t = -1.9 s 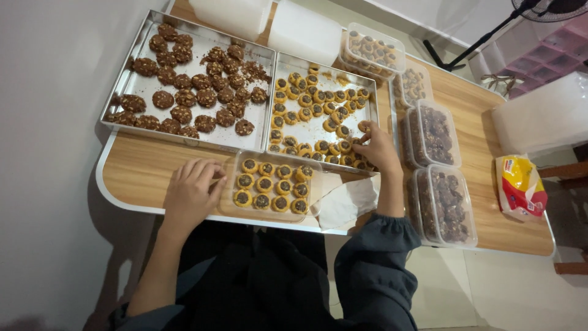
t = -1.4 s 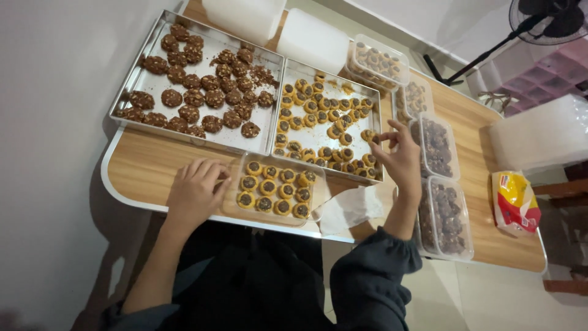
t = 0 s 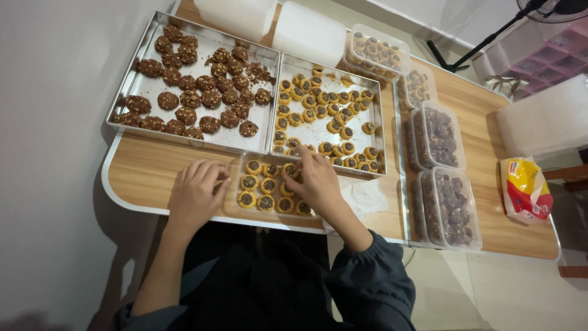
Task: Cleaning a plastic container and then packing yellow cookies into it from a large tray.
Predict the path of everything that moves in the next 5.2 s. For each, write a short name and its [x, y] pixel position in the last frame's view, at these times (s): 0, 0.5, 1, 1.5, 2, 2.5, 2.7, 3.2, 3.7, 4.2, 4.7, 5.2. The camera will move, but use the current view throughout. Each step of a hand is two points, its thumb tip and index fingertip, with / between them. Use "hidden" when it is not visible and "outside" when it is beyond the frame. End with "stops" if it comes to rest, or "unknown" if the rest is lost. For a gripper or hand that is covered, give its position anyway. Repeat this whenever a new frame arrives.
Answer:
yellow cookie with chocolate center: [370, 153] [370, 153] [370, 153] [370, 153] [370, 153] [370, 153] [370, 153] [371, 151] [371, 151] [373, 150] [374, 144] [377, 138]
right hand: [285, 180]/[297, 149] [285, 181]/[297, 148] [286, 182]/[297, 148] [341, 161]/[356, 136] [388, 143]/[400, 131] [375, 156]/[384, 133] [373, 157]/[381, 134] [369, 157]/[377, 135] [368, 156]/[376, 135] [367, 157]/[375, 134] [369, 152]/[381, 127] [372, 141]/[396, 122]

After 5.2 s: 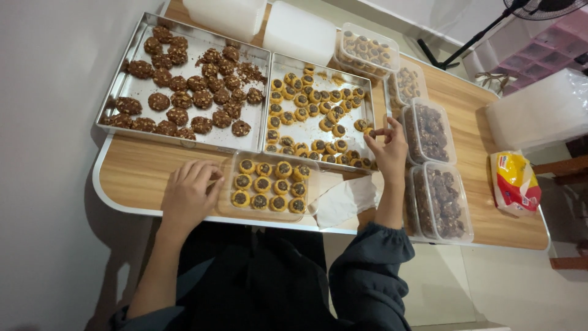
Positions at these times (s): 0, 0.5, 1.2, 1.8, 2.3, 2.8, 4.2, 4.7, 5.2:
yellow cookie with chocolate center: [369, 134] [346, 149] [301, 186] stops
right hand: [365, 138]/[387, 118] [337, 155]/[358, 126] [295, 197]/[308, 158] [296, 200]/[311, 160] [297, 199]/[311, 161] [297, 199]/[312, 161] [355, 153]/[368, 136] [356, 144]/[366, 130] [315, 101]/[327, 84]

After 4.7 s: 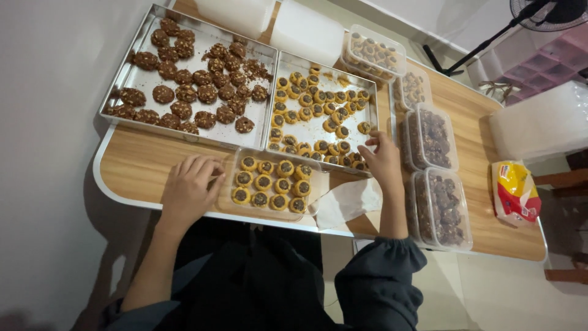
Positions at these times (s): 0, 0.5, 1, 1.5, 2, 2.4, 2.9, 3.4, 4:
yellow cookie with chocolate center: [319, 97] [319, 97] [320, 97] [341, 81] [289, 179] [286, 185] [282, 184] [267, 166] [266, 165]
right hand: [358, 148]/[369, 134] [319, 103]/[332, 86] [315, 104]/[324, 87] [335, 92]/[350, 71] [283, 193]/[291, 156] [278, 200]/[287, 161] [276, 196]/[286, 159] [260, 176]/[272, 140] [257, 173]/[272, 137]

